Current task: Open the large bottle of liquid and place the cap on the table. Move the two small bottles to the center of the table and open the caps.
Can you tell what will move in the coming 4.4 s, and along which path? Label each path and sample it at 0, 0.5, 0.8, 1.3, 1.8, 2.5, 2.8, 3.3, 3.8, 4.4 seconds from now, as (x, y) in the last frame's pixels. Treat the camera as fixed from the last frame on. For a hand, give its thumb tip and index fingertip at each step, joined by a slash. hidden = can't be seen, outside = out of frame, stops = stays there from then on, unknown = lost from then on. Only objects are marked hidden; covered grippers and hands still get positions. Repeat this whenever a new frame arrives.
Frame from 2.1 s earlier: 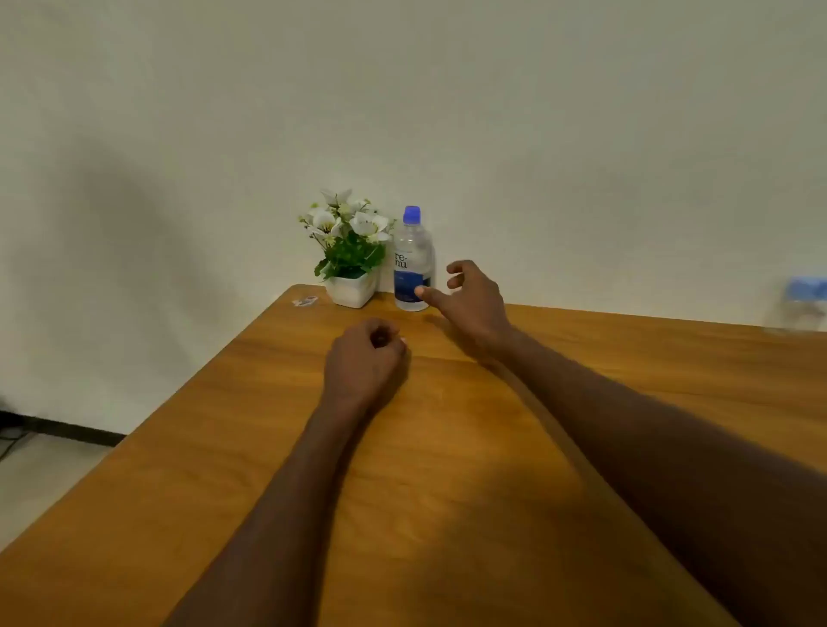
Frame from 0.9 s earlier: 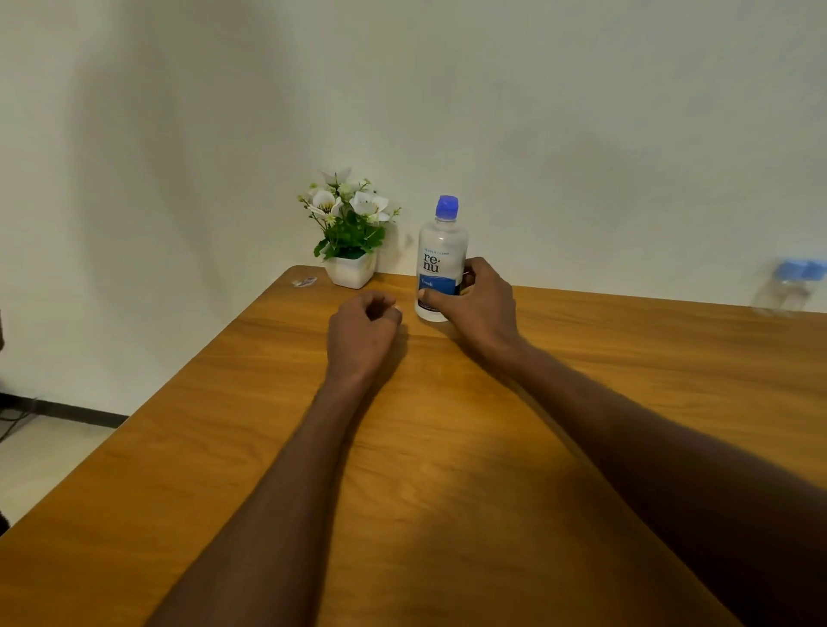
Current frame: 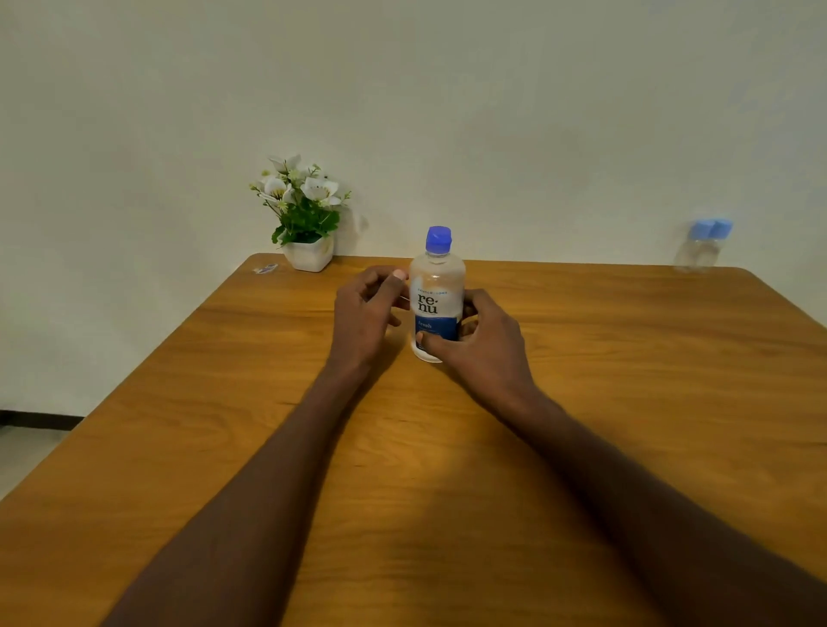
dark blue bottle cap: (438, 239) (437, 239) (439, 240) (416, 217) (380, 339) (386, 343) stops
left hand: (397, 274)/(409, 276) (393, 245)/(401, 234) (428, 252)/(417, 228) (414, 236)/(404, 221) (390, 351)/(391, 326) (392, 345)/(386, 313) (378, 321)/(379, 304) (458, 298)/(456, 309) (637, 309)/(644, 303) (620, 293)/(621, 280)
right hand: (418, 335)/(451, 291) (418, 337)/(450, 293) (418, 338)/(450, 294) (418, 337)/(450, 295) (417, 339)/(452, 294) (417, 339)/(451, 296) (420, 337)/(466, 273) (532, 288)/(519, 285) (701, 287)/(700, 282) (700, 238)/(732, 228)

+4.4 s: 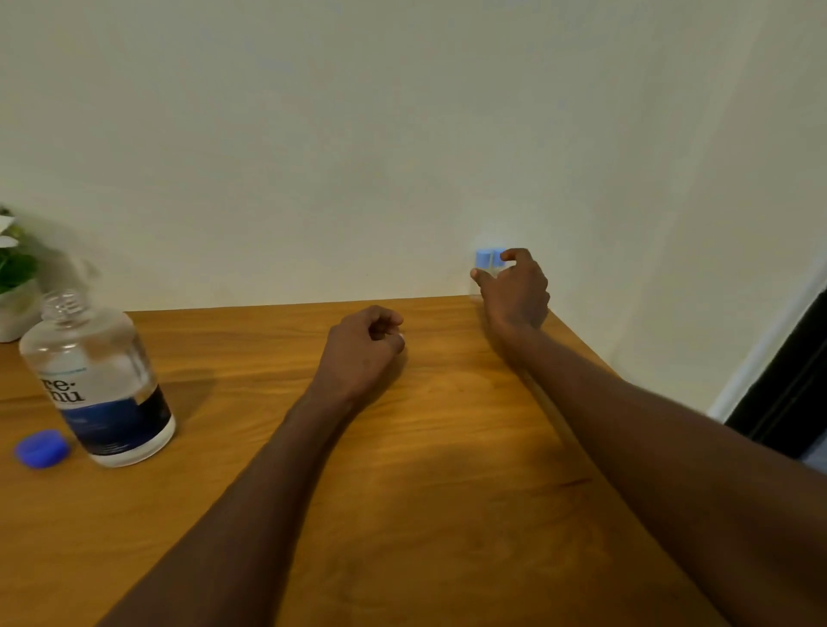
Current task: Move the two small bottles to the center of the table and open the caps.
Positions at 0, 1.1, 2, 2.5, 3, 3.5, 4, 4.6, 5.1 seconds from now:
small clear bottle: (479, 282) (471, 283) (301, 404) stops
small light blue cap: (483, 259) (476, 257) (302, 358) (296, 361) (295, 362) (290, 364) stops
left hand: (396, 332)/(399, 317) (394, 328)/(400, 316) (285, 403)/(283, 364) (291, 398)/(287, 361) (268, 401)/(277, 360) (270, 364)/(272, 338) (263, 365)/(263, 344) (430, 364)/(447, 341) (439, 344)/(425, 338)
right hand: (475, 267)/(503, 256) (471, 256)/(483, 251) (295, 366)/(306, 338) (293, 389)/(303, 342) (284, 385)/(309, 345) (282, 403)/(298, 366) (286, 430)/(307, 351) (483, 343)/(474, 327) (482, 288)/(512, 282)

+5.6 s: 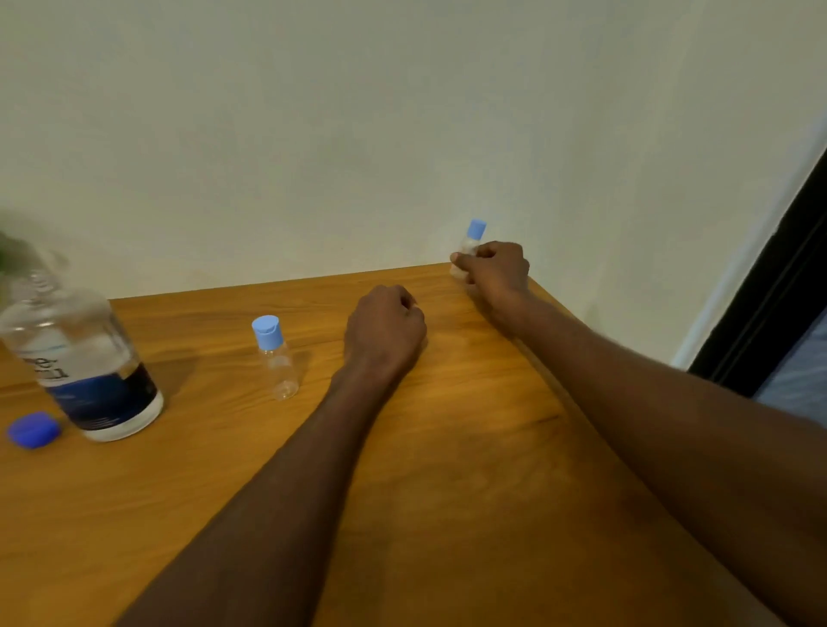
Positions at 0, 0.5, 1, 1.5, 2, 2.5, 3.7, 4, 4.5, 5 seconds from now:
small clear bottle: (279, 372) (279, 372) (279, 373) (267, 377) (242, 374) (242, 370) (241, 377) (240, 375) (246, 381) (238, 389)
small clear bottle: (465, 257) (353, 336) (308, 366) (278, 378) stops
small light blue cap: (267, 332) (267, 332) (269, 333) (226, 336) (186, 356) stops
small light blue cap: (476, 229) (368, 291) (314, 323) (302, 326) stops
left hand: (412, 303)/(415, 306) (258, 393)/(276, 401) (265, 364)/(254, 313) (253, 344)/(249, 327) (197, 350)/(215, 332) (197, 347)/(219, 337) (198, 355)/(209, 337) (198, 354)/(210, 336) (207, 354)/(216, 339) (207, 359)/(217, 342)
right hand: (454, 256)/(468, 258) (340, 334)/(354, 324) (302, 367)/(319, 346) (310, 359)/(326, 324) (261, 355)/(254, 381) (256, 368)/(254, 371) (260, 368)/(263, 367) (257, 380)/(263, 370) (257, 362)/(254, 372) (239, 393)/(249, 375)

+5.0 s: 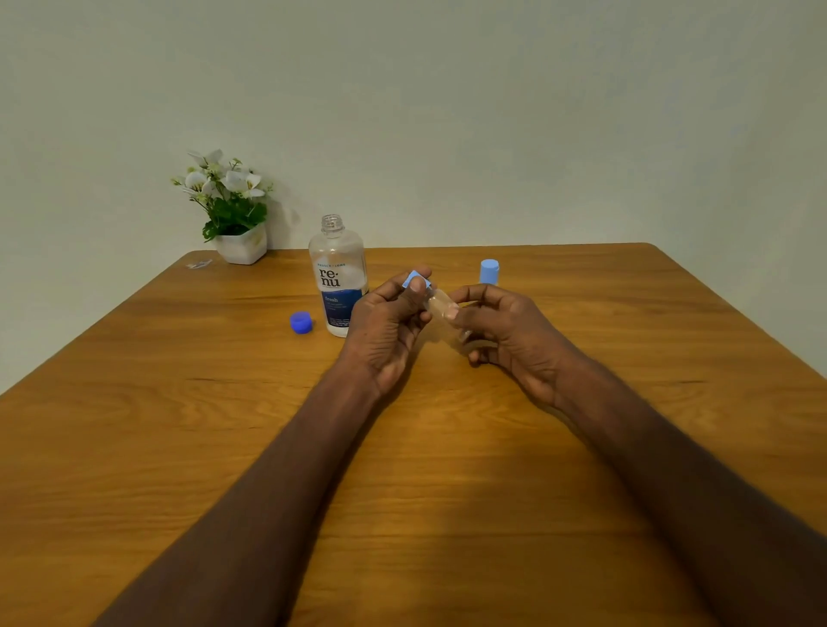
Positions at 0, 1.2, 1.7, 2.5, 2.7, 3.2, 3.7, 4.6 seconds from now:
small clear bottle: (488, 300) (488, 300) (488, 300) (488, 300) (488, 300) (490, 305) (516, 270) (469, 336)
small light blue cap: (416, 282) (415, 291) (330, 332) (305, 366) stops
small light blue cap: (488, 271) (488, 271) (488, 271) (488, 271) (488, 271) (492, 273) (514, 239) (427, 313)
left hand: (426, 286)/(431, 276) (426, 289)/(430, 291) (348, 329)/(341, 313) (329, 327)/(311, 308) (413, 300)/(412, 285) (458, 316)/(439, 292) (461, 290)/(425, 264) (428, 317)/(427, 299)
right hand: (448, 312)/(448, 303) (437, 312)/(472, 294) (373, 358)/(378, 332) (464, 286)/(471, 277) (488, 289)/(518, 260) (478, 300)/(487, 293) (507, 268)/(520, 260) (454, 325)/(448, 311)

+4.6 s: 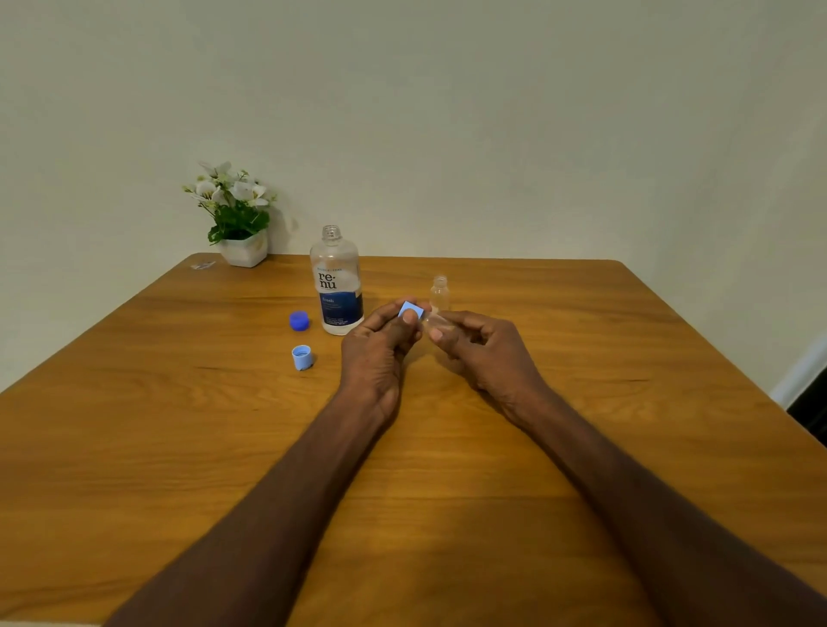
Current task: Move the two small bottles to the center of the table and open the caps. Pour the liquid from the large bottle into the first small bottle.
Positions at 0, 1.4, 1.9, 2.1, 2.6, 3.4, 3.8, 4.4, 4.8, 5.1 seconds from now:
small clear bottle: (445, 332) (438, 327) (437, 328) (437, 330) (436, 331) (464, 302) stops
small light blue cap: (411, 313) (404, 312) (404, 311) (404, 312) (401, 307) (410, 317) (407, 322) (289, 367) (289, 376) (289, 376)
left hand: (412, 317)/(412, 301) (407, 316)/(404, 301) (409, 316)/(406, 301) (407, 316)/(404, 301) (406, 310)/(404, 299) (428, 314)/(407, 301) (424, 316)/(411, 305) (310, 365)/(284, 321) (316, 345)/(266, 324) (267, 284)/(276, 296)
right hand: (434, 324)/(429, 313) (445, 321)/(446, 317) (440, 319)/(443, 315) (444, 311)/(439, 322) (436, 336)/(440, 320) (455, 306)/(474, 302) (442, 327)/(486, 293) (395, 337)/(393, 311) (394, 337)/(394, 313) (366, 320)/(392, 283)

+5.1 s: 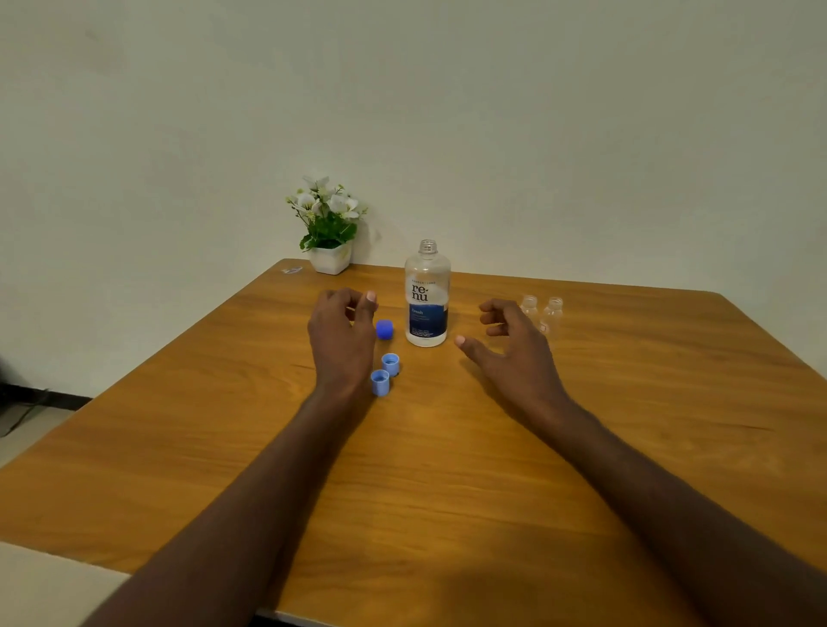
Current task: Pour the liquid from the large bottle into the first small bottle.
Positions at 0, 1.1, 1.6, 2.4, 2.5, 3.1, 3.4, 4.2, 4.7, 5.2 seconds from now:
large clear renu bottle: (428, 296) (561, 303) (627, 325) (621, 339) (622, 337) (604, 332) stops
small clear bottle: (527, 312) hidden (529, 322) (526, 342) (527, 340) (532, 338) (533, 340) stops
left hand: (367, 292)/(371, 304) (437, 283)/(439, 275) (552, 331)/(518, 296) (539, 349)/(522, 321) (535, 345)/(528, 319) (540, 344)/(525, 310) (541, 346)/(529, 312) (546, 352)/(539, 312) stops
right hand: (456, 334)/(482, 300) (536, 306)/(565, 285) (598, 322)/(635, 300) (590, 330)/(627, 293) (587, 331)/(630, 288) (570, 354)/(609, 291) (573, 356)/(603, 293) (590, 360)/(600, 294) (593, 363)/(598, 295) (597, 364)/(598, 297)

